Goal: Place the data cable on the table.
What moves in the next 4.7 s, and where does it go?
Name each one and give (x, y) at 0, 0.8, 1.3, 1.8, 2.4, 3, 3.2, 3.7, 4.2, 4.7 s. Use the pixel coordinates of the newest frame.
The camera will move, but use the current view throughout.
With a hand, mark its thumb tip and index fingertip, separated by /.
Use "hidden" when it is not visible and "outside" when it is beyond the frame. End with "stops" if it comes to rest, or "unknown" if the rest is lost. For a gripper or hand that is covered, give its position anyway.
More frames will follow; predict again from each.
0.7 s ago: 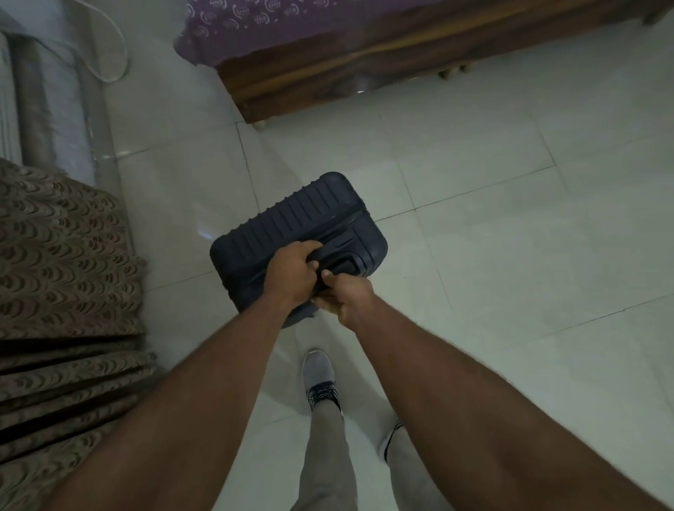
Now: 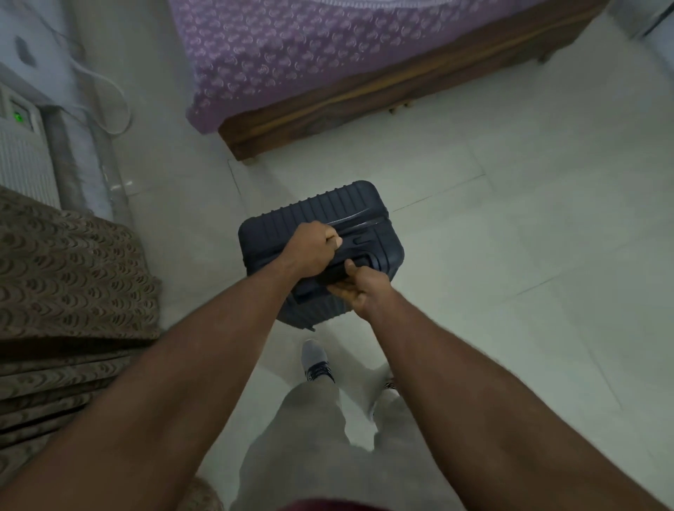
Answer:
dark ribbed hard-shell suitcase: (320, 248) outside outside outside outside outside outside outside outside outside
left hand: (335, 240)/(328, 254) outside outside outside outside outside outside outside outside outside
right hand: (343, 267)/(342, 267) outside outside outside outside outside outside outside outside outside

